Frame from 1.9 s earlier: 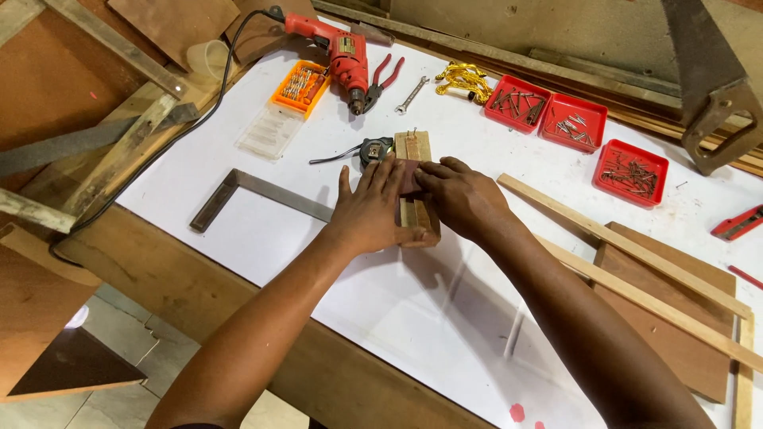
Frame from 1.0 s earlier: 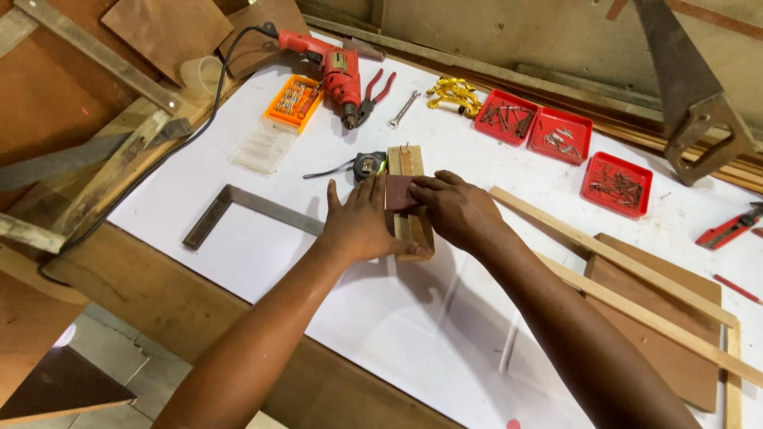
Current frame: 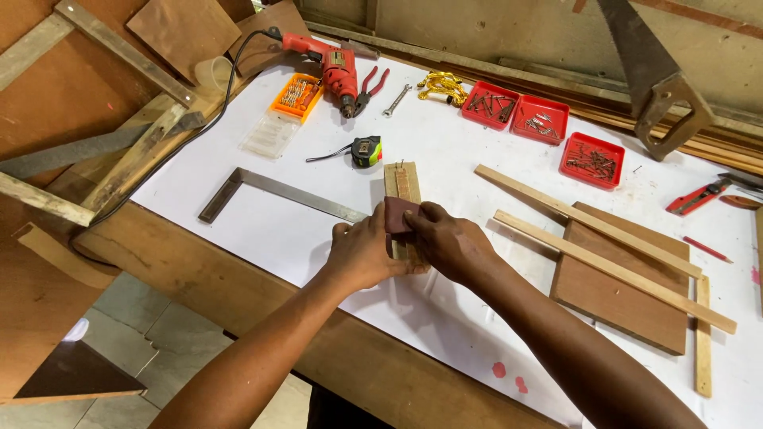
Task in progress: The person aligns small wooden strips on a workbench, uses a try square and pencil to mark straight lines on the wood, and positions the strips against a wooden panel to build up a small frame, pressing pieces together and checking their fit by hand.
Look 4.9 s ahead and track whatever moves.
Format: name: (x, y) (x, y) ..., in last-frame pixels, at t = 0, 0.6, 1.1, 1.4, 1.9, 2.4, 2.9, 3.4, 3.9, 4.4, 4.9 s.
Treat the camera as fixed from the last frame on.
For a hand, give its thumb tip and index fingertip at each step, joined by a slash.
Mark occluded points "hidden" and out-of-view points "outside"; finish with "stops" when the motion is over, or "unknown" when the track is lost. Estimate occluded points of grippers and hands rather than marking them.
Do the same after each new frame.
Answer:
dark red sandpaper piece: (401, 216) (388, 186) (398, 209) (399, 230) (399, 197) (390, 181) (402, 236) (402, 207) (392, 184) (405, 239) (406, 221)
short wooden strip: (405, 203) (404, 225) (403, 192) (404, 200) (409, 220) (406, 220) (404, 206) (407, 228) (408, 223) (405, 208) (408, 197)
left hand: (424, 280)/(389, 214) (415, 274)/(378, 188) (413, 265)/(383, 184) (410, 262)/(385, 190) (419, 267)/(389, 184) (420, 270)/(391, 185) (410, 262)/(396, 201) (414, 274)/(393, 192) (419, 271)/(394, 188) (410, 265)/(399, 199) (415, 262)/(400, 186)
right hand: (418, 242)/(409, 213) (405, 200)/(397, 179) (416, 225)/(401, 202) (427, 248)/(407, 234) (417, 216)/(406, 197) (409, 200)/(399, 179) (431, 254)/(410, 243) (422, 219)/(406, 209) (414, 203)/(400, 185) (432, 257)/(411, 240) (430, 229)/(410, 217)

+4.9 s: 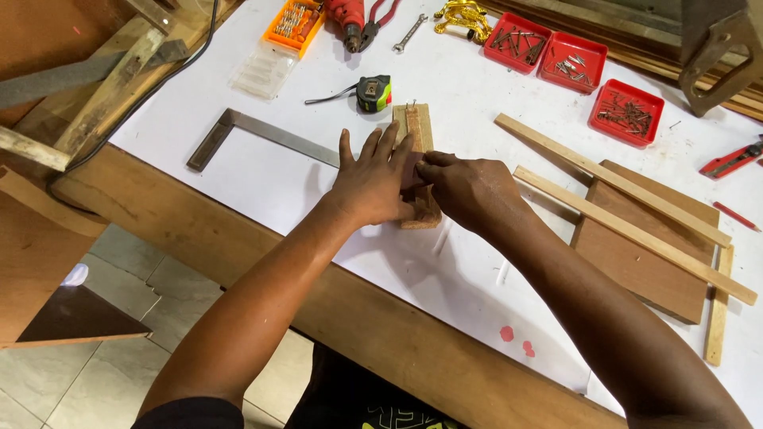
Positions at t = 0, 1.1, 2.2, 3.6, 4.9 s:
dark red sandpaper piece: (412, 170) (411, 181) (400, 122) (285, 198) (285, 198)
short wooden strip: (416, 143) (411, 147) (417, 165) (423, 171) (392, 116)
left hand: (421, 215)/(407, 131) (417, 206)/(404, 141) (429, 214)/(402, 131) (386, 169)/(381, 149) (430, 166)/(434, 117)
right hand: (439, 180)/(417, 166) (440, 200)/(419, 191) (421, 143)/(410, 130) (402, 159)/(404, 151) (439, 123)/(442, 123)

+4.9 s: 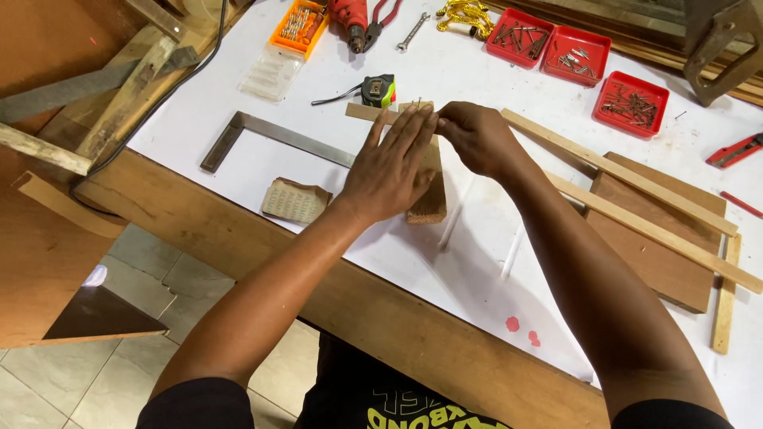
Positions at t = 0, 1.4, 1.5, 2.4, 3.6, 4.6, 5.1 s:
short wooden strip: (389, 116) (387, 129) (397, 128) (456, 172) (610, 241) (623, 247) (622, 245)
left hand: (428, 164)/(429, 115) (376, 146)/(374, 123) (367, 147)/(365, 127) (451, 174)/(455, 169) (572, 248)/(570, 223) (575, 250)/(577, 221) (586, 243)/(581, 225)
right hand: (435, 121)/(439, 121) (423, 156)/(428, 104) (439, 141)/(452, 92) (480, 180)/(476, 165) (643, 260)/(635, 252) (695, 263)/(702, 255) (679, 259)/(678, 259)

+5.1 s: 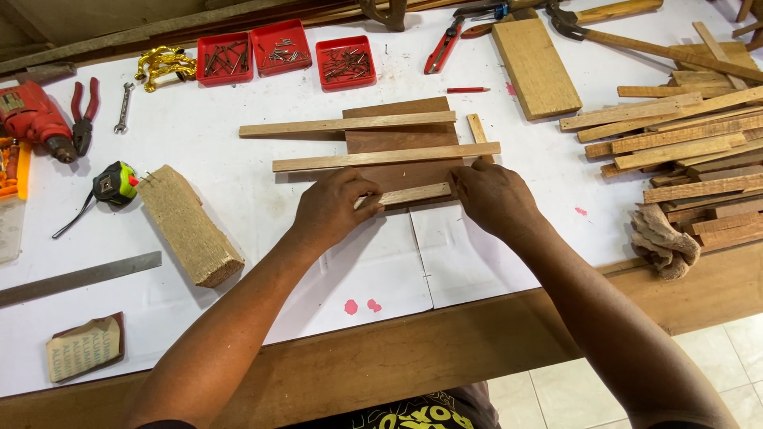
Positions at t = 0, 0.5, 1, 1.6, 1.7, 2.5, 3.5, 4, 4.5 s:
short wooden strip: (408, 195) (384, 201) (388, 199) (383, 211) stops
long pale wooden strip: (347, 124) (347, 124) (347, 124) (313, 142) (316, 147) (308, 131) stops
long pale wooden strip: (386, 157) (386, 157) (386, 157) (386, 157) (386, 157) (386, 157) (357, 181) (324, 182) (329, 180)
left hand: (384, 208)/(375, 195) (358, 217)/(347, 202) (373, 213)/(361, 197) (355, 173)/(349, 159) (347, 160)/(343, 140) (333, 131)/(332, 129) (392, 181)/(389, 170) (363, 177)/(362, 165) (364, 181)/(365, 165)
right hand: (454, 180)/(459, 178) (420, 197)/(420, 185) (431, 197)/(428, 178) (415, 145)/(412, 140) (418, 144)/(413, 133) (407, 109)/(408, 105) (463, 172)/(457, 155) (431, 163)/(430, 157) (434, 155)/(433, 150)

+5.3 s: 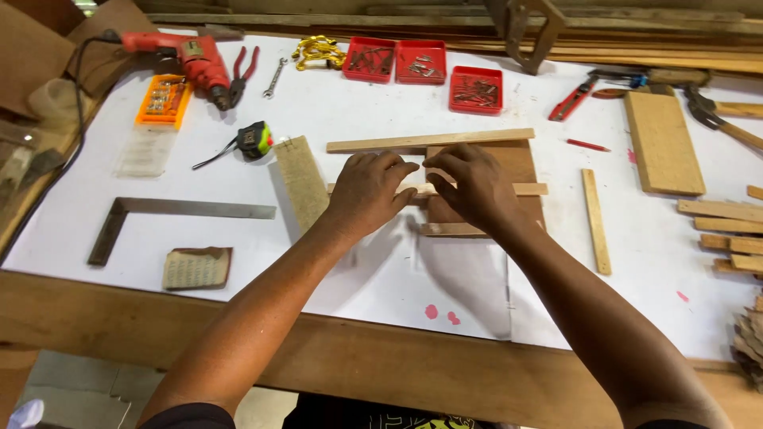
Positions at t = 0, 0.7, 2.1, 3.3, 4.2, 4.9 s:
long pale wooden strip: (436, 189) (436, 189) (436, 189) (422, 184) (421, 183) (425, 177)
metal try square: (163, 206) (136, 215) (185, 155) (475, 135) (472, 141) (492, 112)
left hand: (414, 199)/(411, 168) (178, 233)/(168, 221) (146, 172)/(171, 155) (475, 202)/(481, 175) (469, 206)/(472, 185) (558, 152)/(563, 127)
right hand: (434, 180)/(430, 164) (192, 227)/(178, 214) (211, 150)/(209, 136) (487, 175)/(493, 141) (487, 189)/(485, 177) (565, 149)/(568, 128)

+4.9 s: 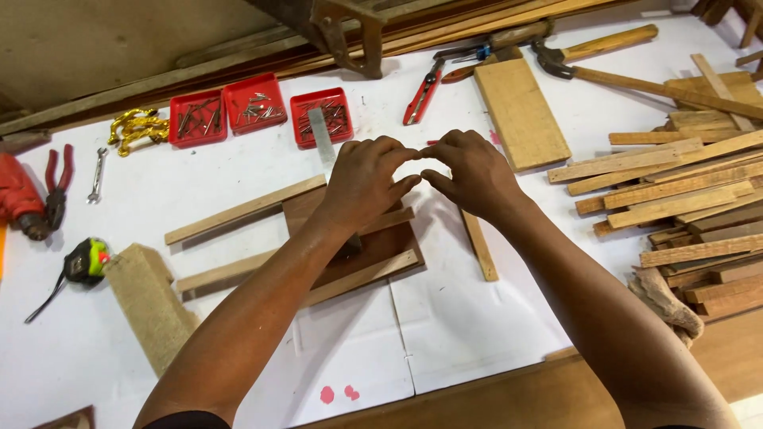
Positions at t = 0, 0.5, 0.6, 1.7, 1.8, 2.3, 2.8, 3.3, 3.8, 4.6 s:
long pale wooden strip: (296, 250) (296, 250) (296, 250) (296, 250) (296, 250) (296, 250) (296, 250) (296, 250) (296, 250) (326, 236)
metal try square: (327, 153) (327, 153) (327, 153) (336, 182) (336, 182) (336, 179) (335, 180) (337, 187) (338, 183) (383, 177)
red pencil: (433, 142) (460, 139) (457, 140) (374, 190) (374, 190) (373, 191) (373, 191) (384, 192) (370, 187) (418, 183)
left hand: (418, 183)/(417, 156) (444, 146)/(441, 142) (441, 142)/(439, 144) (353, 248)/(346, 226) (353, 246)/(347, 226) (354, 245)/(347, 225) (352, 244)/(345, 224) (353, 245)/(346, 225) (337, 254)/(326, 215) (382, 242)/(377, 222)
right hand: (426, 176)/(424, 153) (464, 146)/(464, 136) (459, 144)/(462, 141) (363, 199)/(367, 200) (364, 199)/(368, 201) (362, 199)/(366, 198) (363, 201)/(367, 200) (371, 185)/(365, 182) (371, 225)/(368, 204) (414, 213)/(420, 203)

